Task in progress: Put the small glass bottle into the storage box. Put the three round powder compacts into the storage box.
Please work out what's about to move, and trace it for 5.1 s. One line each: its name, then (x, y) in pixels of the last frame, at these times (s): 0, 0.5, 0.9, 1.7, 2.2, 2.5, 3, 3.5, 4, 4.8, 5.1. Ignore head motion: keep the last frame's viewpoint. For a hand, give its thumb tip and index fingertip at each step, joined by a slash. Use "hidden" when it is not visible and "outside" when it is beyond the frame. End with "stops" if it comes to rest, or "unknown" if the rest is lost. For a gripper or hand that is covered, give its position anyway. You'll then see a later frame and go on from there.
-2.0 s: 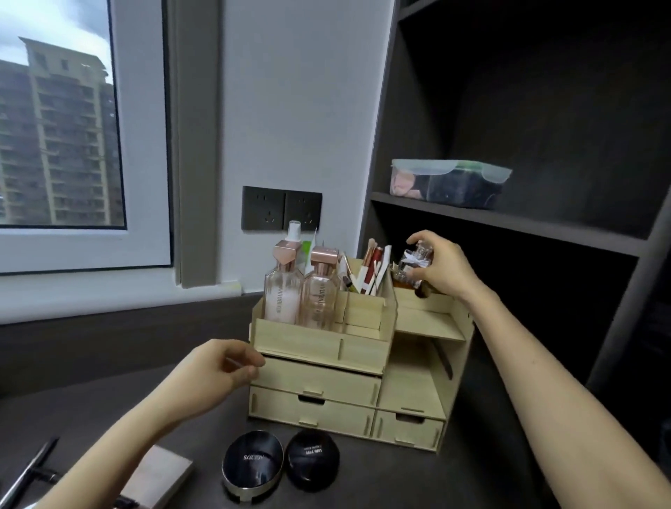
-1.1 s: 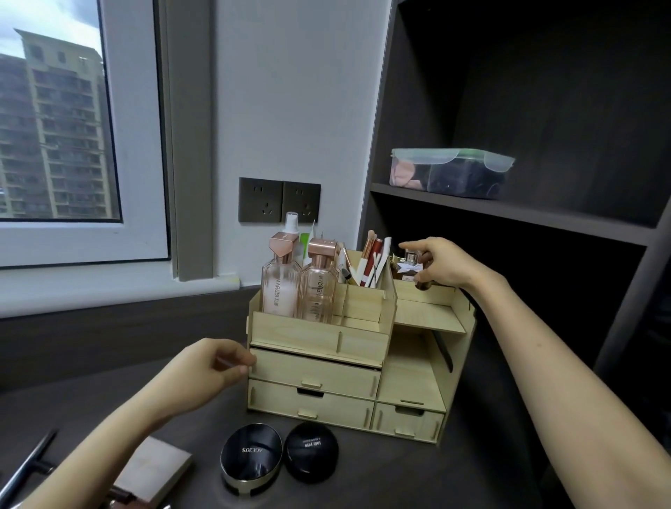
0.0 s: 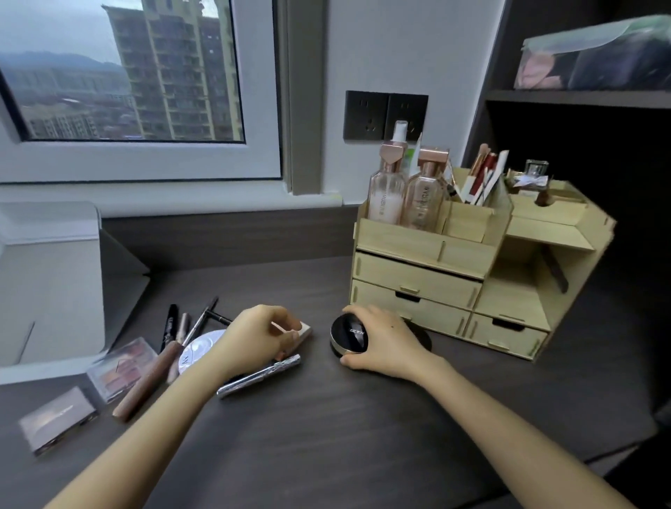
round black compact with metallic rim: (350, 335) (486, 325) (505, 302) (363, 372) (346, 383) (346, 383) (351, 384) (351, 384) (351, 384) (364, 375) (416, 365)
round shiny silver compact: (203, 353) (203, 353) (203, 353) (220, 363) (215, 368) (213, 358) (374, 345) (535, 317) (521, 304) (514, 306) (514, 306)
left hand: (296, 334)/(299, 335) (437, 317)/(438, 326) (408, 323)/(416, 321) (248, 388)/(219, 366) (246, 378)/(227, 339) (246, 363)/(236, 322) (376, 374)/(389, 292) (413, 329)/(419, 297) (396, 320)/(402, 301) (369, 403)/(365, 349) (368, 383)/(371, 345)
right hand: (339, 358)/(342, 309) (463, 336)/(485, 302) (495, 306)/(509, 289) (350, 390)/(360, 345) (333, 401)/(340, 358) (322, 408)/(334, 355) (384, 327)/(376, 337) (539, 328)/(535, 337) (512, 307)/(505, 326) (363, 407)/(361, 357) (398, 390)/(407, 349)

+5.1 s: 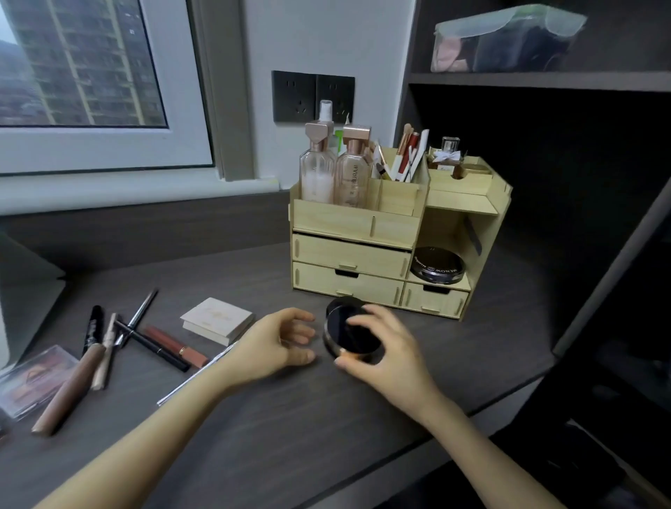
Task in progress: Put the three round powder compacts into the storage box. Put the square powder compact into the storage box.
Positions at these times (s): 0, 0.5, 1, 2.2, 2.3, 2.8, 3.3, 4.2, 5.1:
round black compact with metallic rim: (353, 334) (437, 255) stops
small round black compact: (344, 307) (349, 315) (350, 314) (443, 238) stops
square pale pink compact: (217, 320) (217, 320) (217, 320) (217, 320) (217, 320) (225, 318) (235, 297) (464, 182) (455, 194)
left hand: (311, 357)/(313, 321) (357, 335)/(335, 295) (367, 331)/(344, 295) (362, 282)/(356, 249) (353, 282)/(350, 256) (200, 307)/(218, 299) (197, 294)/(217, 285) (304, 269)/(316, 269) (296, 274)/(303, 274)
right hand: (338, 359)/(345, 320) (421, 262)/(438, 245) (424, 258)/(443, 241) (448, 233)/(446, 252) (450, 235)/(445, 256) (231, 320)/(248, 304) (237, 307)/(246, 291) (471, 188)/(472, 177) (459, 200)/(461, 181)

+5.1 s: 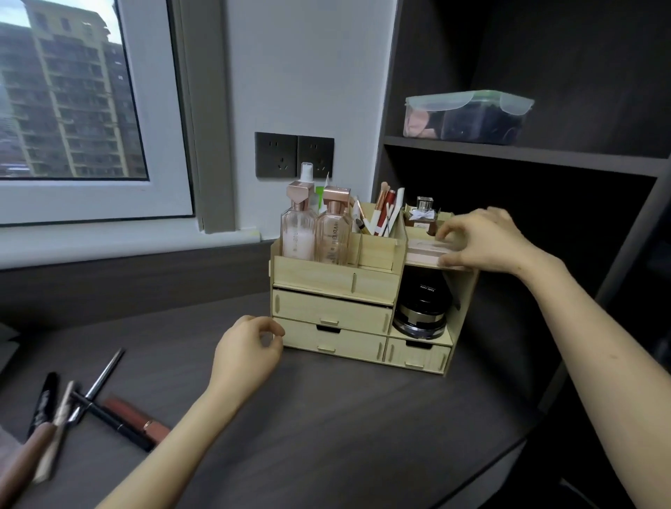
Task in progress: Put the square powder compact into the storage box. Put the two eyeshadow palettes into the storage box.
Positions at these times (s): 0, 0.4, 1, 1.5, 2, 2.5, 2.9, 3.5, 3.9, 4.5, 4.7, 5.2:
clear pink eyeshadow palette: outside outside outside outside outside outside (204, 353) (331, 342) (365, 329) (425, 241) (428, 241) (431, 244)
small brown eyeshadow palette: outside outside outside outside hidden hidden hidden (350, 318) (380, 303) (437, 234) (437, 234) (443, 239)
left hand: (276, 333)/(284, 333) (172, 385)/(184, 380) outside outside outside outside (208, 348)/(219, 350) (333, 303)/(348, 317) (370, 297)/(381, 302) (371, 270)/(382, 269) (340, 274)/(355, 271) (322, 285)/(334, 284)
right hand: (437, 257)/(437, 239) (234, 354)/(229, 353) (88, 462)/(86, 444) (68, 468)/(65, 453) (15, 498)/(11, 487) (52, 487)/(42, 471) (225, 355)/(215, 352) (350, 311)/(366, 311) (380, 300)/(376, 286) (446, 214)/(439, 218) (441, 216)/(446, 227) (432, 255)/(421, 226)

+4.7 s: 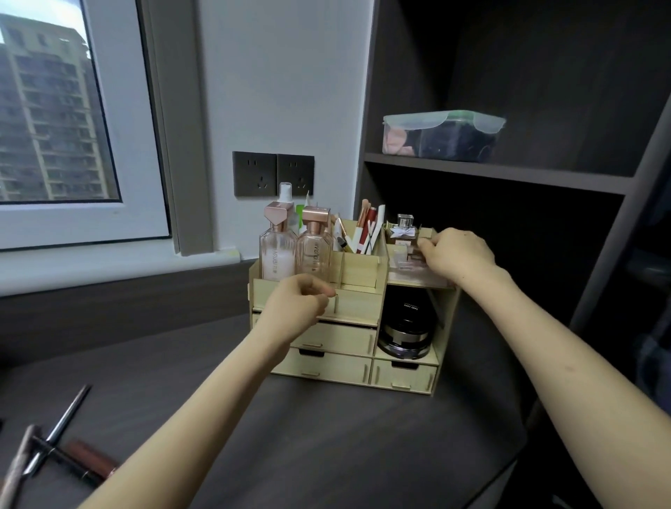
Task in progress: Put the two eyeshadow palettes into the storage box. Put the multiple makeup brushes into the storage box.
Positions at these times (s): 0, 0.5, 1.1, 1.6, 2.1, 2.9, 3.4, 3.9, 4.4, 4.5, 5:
thick shiny silver makeup pen: outside outside outside outside outside hidden (351, 250) hidden hidden hidden hidden
thick pink makeup tube: outside outside outside outside outside outside (234, 312) (315, 249) (325, 229) (330, 227) (368, 217)
left hand: (321, 297)/(336, 294) (303, 309)/(315, 308) (301, 311)/(311, 313) (201, 377)/(214, 375) outside outside (248, 324)/(235, 317) (326, 252)/(316, 244) (335, 243)/(327, 228) (339, 242)/(330, 224) (251, 270)/(257, 266)
right hand: (421, 234)/(427, 244) (414, 274)/(402, 244) (409, 276)/(400, 241) (281, 402)/(277, 402) (139, 500)/(129, 467) (185, 451)/(185, 457) (372, 220)/(368, 233) (352, 218)/(360, 214) (315, 215)/(315, 205) (319, 216)/(323, 204) (359, 203)/(370, 190)

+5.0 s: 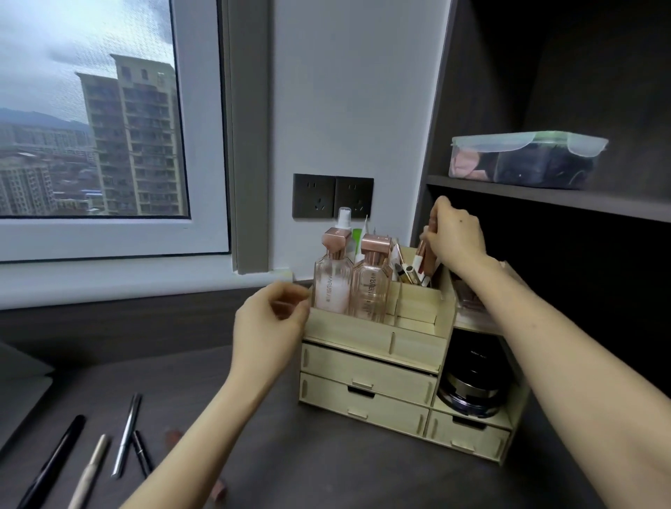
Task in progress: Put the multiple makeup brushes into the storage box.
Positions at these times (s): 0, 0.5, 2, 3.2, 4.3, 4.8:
thick pink makeup tube: (431, 247) (430, 275) (424, 283) hidden hidden hidden
reddish lip gloss tube: (196, 466) (196, 466) (117, 484) (442, 262) hidden hidden
thin black makeup pencil: (143, 455) (143, 455) (117, 476) (353, 325) (332, 294) (439, 232)
beige makeup stick with gold cap: (89, 472) (89, 472) (77, 482) (279, 307) (282, 283) (292, 282)
left hand: (305, 301)/(312, 298) (201, 359)/(212, 356) (74, 482)/outside (310, 298)/(315, 321) (311, 280)/(316, 298) (293, 279)/(317, 289)
right hand: (422, 231)/(435, 217) (424, 252)/(432, 245) (149, 483)/(168, 464) (454, 259)/(463, 255) (355, 294)/(356, 297) (470, 214)/(457, 217)

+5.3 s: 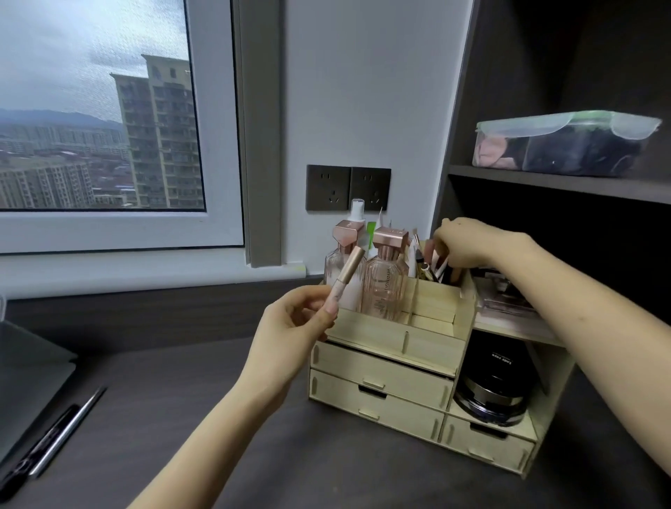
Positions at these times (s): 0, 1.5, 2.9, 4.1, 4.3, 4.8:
thin black makeup pencil: (442, 267) hidden (412, 261) hidden hidden hidden
beige makeup stick with gold cap: (338, 291) (457, 246) (431, 269) hidden hidden hidden
slim silver makeup pencil: (68, 431) (68, 431) (68, 431) (96, 418) (103, 431) (141, 356)
black mascara pen: (39, 451) (39, 451) (39, 451) (47, 438) (47, 438) (68, 394)
wooden storage box with drawers: (431, 360) (429, 359) (393, 367) (379, 364) stops
left hand: (338, 298)/(344, 292) (312, 290)/(311, 315) (270, 295)/(270, 321) (53, 441)/(49, 449) (65, 442)/(57, 444) (113, 384)/(128, 388)
right hand: (459, 252)/(452, 259) (449, 216)/(463, 205) (426, 244)/(427, 251) (117, 412)/(105, 396) (115, 418)/(124, 406) (188, 321)/(180, 320)

